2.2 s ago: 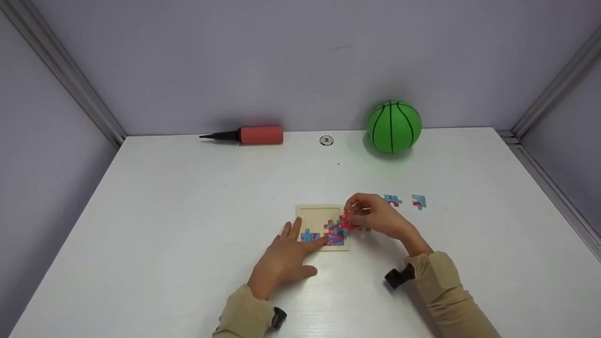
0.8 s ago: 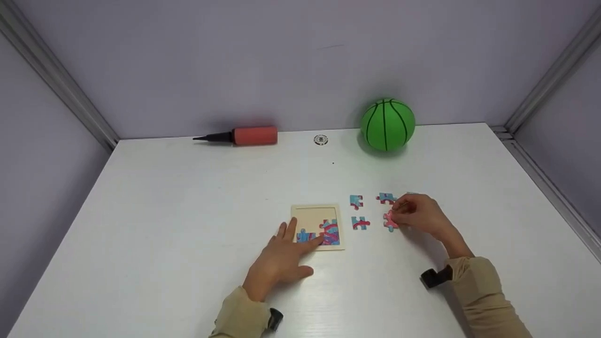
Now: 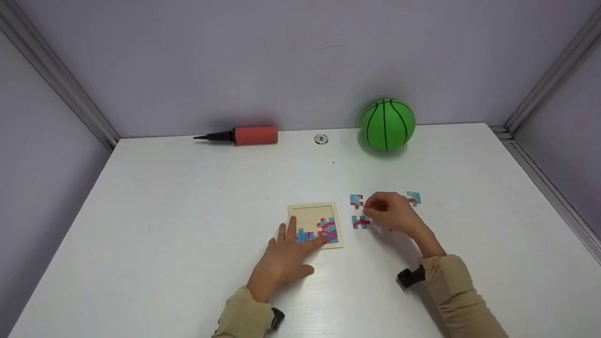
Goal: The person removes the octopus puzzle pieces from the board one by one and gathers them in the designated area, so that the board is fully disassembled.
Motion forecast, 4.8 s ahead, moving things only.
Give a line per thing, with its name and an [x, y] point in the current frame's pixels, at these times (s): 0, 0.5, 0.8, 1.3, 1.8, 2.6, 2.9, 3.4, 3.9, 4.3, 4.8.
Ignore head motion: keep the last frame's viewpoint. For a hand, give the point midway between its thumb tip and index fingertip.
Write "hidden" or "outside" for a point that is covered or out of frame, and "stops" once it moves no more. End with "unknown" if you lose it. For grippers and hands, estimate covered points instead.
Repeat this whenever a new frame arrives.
blue puzzle piece with red stripe: [327, 223] [328, 226] [328, 226] [328, 227] [327, 227] [327, 227] [325, 222] [347, 222] [398, 215] [416, 221] [418, 221]

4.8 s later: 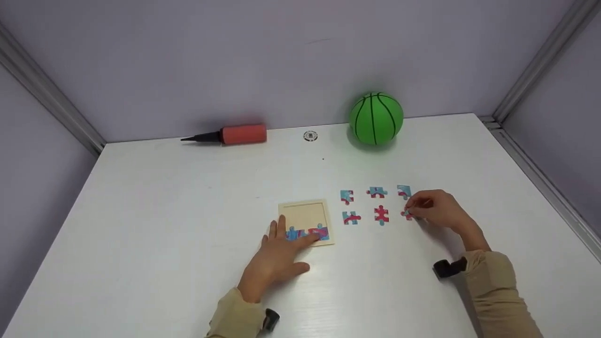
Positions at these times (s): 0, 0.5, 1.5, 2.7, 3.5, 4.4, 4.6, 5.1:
blue corner puzzle piece: [292, 234] [292, 234] [292, 234] [290, 237] [302, 228] [357, 241] stops
left hand: [313, 247] [304, 249] [305, 256] stops
right hand: [407, 208] [405, 203] [293, 219] [293, 227] [305, 216] [356, 233] stops

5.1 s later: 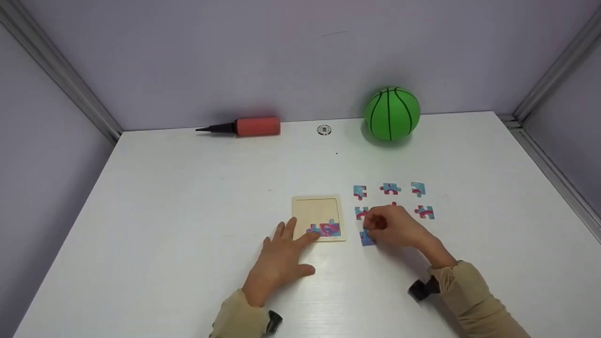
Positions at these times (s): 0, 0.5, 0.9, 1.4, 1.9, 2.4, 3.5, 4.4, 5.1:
purple and blue edge puzzle piece: [316, 229] [316, 229] [316, 229] [317, 231] [316, 231] [315, 231] [316, 228] [378, 221] [401, 239]
left hand: [317, 249] [327, 249] stops
right hand: [369, 229] [357, 220] [327, 217] [318, 219] [315, 222] [314, 222] [317, 218] [375, 215] [397, 230]

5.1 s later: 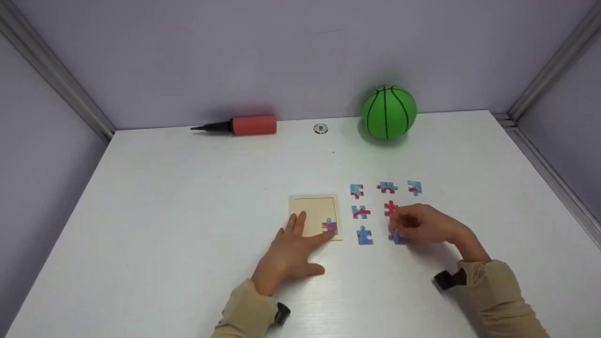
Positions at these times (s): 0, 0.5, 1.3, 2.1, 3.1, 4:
pink and blue corner puzzle piece: [330, 226] [330, 226] [330, 226] [330, 228] [331, 228] [386, 221]
right hand: [394, 229] [397, 231] [378, 217] [327, 219] [329, 218] [382, 212]

